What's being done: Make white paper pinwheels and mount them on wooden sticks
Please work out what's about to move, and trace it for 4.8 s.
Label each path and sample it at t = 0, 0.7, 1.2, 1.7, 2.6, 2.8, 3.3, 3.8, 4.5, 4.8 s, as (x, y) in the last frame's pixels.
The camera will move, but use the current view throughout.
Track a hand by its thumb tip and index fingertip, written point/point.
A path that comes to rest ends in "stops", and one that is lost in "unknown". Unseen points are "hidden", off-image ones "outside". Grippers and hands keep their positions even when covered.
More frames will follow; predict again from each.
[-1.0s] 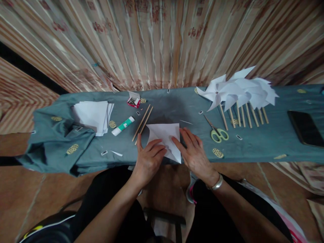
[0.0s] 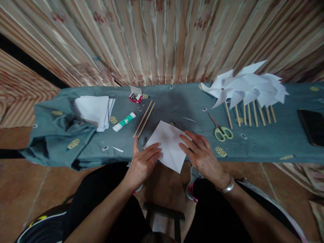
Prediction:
white square paper sheet: (169, 144) (166, 140) (164, 137) (164, 136) (164, 136) (165, 136) (164, 136) (166, 139) (163, 137) (161, 137)
left hand: (158, 156)/(164, 157) (153, 148)/(154, 142) (170, 158)/(172, 141) (172, 159)/(169, 140) (173, 157)/(168, 139) (173, 157)/(168, 139) (172, 159)/(168, 139) (152, 166)/(153, 148) (143, 167)/(141, 150) (144, 166)/(143, 150)
right hand: (186, 151)/(178, 147) (182, 143)/(180, 143) (178, 135)/(178, 136) (178, 134)/(178, 135) (178, 134)/(178, 135) (178, 134)/(178, 135) (169, 143)/(174, 129) (186, 140)/(191, 127) (190, 137)/(183, 127) (179, 136)/(178, 129)

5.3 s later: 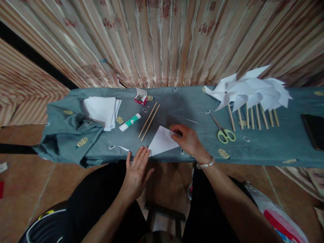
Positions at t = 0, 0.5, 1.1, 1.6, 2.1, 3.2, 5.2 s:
white square paper sheet: (163, 142) (170, 122) (176, 119) (183, 123) (174, 112) (169, 99) hidden
green-handled scissors: (223, 132) (223, 132) (223, 132) (223, 132) (220, 128) (201, 138) (200, 148)
left hand: (150, 166)/(150, 149) (146, 134)/(140, 119) (164, 125)/(161, 133) (170, 122)/(170, 128) (161, 118)/(157, 126) (155, 106)/(154, 112) unknown
right hand: (173, 135)/(170, 132) (189, 132)/(188, 132) (201, 128)/(202, 121) (186, 127)/(187, 122) (222, 127)/(220, 124) (207, 142)/(198, 137) (204, 158)/(192, 146)

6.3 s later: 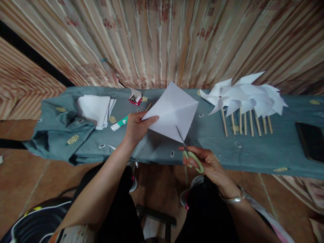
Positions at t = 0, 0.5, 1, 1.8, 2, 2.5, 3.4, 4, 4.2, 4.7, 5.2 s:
white square paper sheet: (172, 112) (172, 111) (175, 113) (177, 115) (177, 114) (177, 114) (179, 117) (179, 117) stops
left hand: (161, 118)/(157, 119) (161, 118)/(157, 121) (162, 119)/(159, 121) (164, 121)/(160, 121) (164, 121)/(161, 120) (164, 120)/(160, 120) (166, 123)/(162, 123) (167, 124)/(163, 123) stops
right hand: (185, 161)/(179, 150) (185, 159)/(179, 151) (185, 158)/(179, 151) (183, 157)/(177, 152) (182, 157)/(177, 153) (182, 158)/(177, 151) (182, 157)/(179, 155) (181, 158)/(182, 157) (182, 158)/(182, 158) (181, 157)/(181, 156) (181, 156)/(181, 156)

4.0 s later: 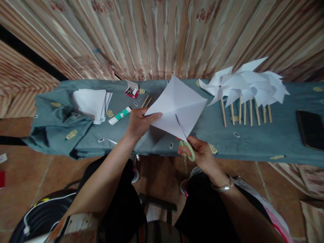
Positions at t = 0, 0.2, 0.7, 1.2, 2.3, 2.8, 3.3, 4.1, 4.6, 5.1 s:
white square paper sheet: (177, 108) (178, 109) (178, 109) (178, 110) (174, 125) (178, 136) (186, 117) (164, 99) (151, 95) (158, 100)
green-handled scissors: (186, 141) (186, 142) (186, 141) (186, 141) (207, 128) (207, 118) (216, 113) (200, 120) (176, 142) (177, 141)
left hand: (164, 115)/(160, 115) (165, 116)/(161, 116) (165, 116)/(161, 115) (165, 116)/(161, 117) (163, 124)/(164, 119) (166, 133)/(169, 125) (160, 113)/(167, 107) (165, 115)/(160, 106) (158, 108)/(151, 97) (163, 113)/(158, 101)
right hand: (178, 148)/(180, 148) (179, 148)/(180, 149) (178, 148)/(179, 147) (178, 147)/(179, 146) (201, 129)/(209, 121) (196, 128)/(201, 116) (201, 119)/(207, 116) (190, 123)/(191, 119) (173, 150)/(169, 144) (173, 150)/(170, 144)

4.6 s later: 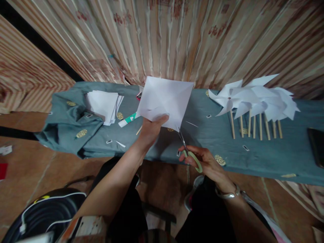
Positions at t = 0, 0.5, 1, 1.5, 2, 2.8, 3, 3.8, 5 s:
white square paper sheet: (165, 102) (172, 107) (174, 107) (174, 107) (174, 108) (177, 110) (176, 110) (179, 113) (182, 114)
left hand: (171, 115)/(165, 103) (177, 121)/(171, 108) (177, 122)/(172, 110) (176, 123)/(171, 112) (176, 123)/(172, 112) (177, 126)/(173, 119) (177, 126)/(172, 118) (179, 129)/(175, 121) (181, 132)/(178, 126)
right hand: (183, 158)/(178, 152) (184, 158)/(179, 151) (185, 157)/(180, 151) (185, 158)/(180, 150) (185, 160)/(180, 151) (184, 160)/(181, 151) (183, 160)/(181, 151) (183, 159)/(180, 151) (183, 156)/(183, 143)

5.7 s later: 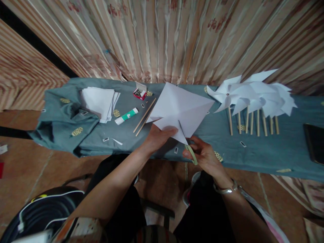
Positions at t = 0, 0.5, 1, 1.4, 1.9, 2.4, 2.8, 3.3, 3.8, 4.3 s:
white square paper sheet: (180, 111) (181, 111) (183, 113) (183, 112) (183, 112) (182, 112) (181, 112) (172, 105) (182, 120) (192, 138)
green-handled scissors: (188, 145) (189, 146) (190, 146) (191, 146) (190, 146) (190, 146) (189, 145) (189, 148) (234, 127) (223, 128)
left hand: (178, 130)/(175, 124) (179, 130)/(174, 121) (180, 132)/(175, 123) (180, 131)/(176, 121) (181, 131)/(177, 123) (180, 131)/(176, 123) (180, 131)/(177, 123) (173, 121)/(169, 114) (178, 134)/(177, 124) (184, 144)/(184, 140)
right hand: (181, 152)/(181, 139) (184, 154)/(180, 141) (183, 154)/(180, 141) (182, 153)/(182, 143) (180, 153)/(183, 144) (180, 151)/(180, 139) (180, 151)/(180, 140) (184, 160)/(181, 143) (226, 128)/(221, 125) (210, 135)/(210, 126)

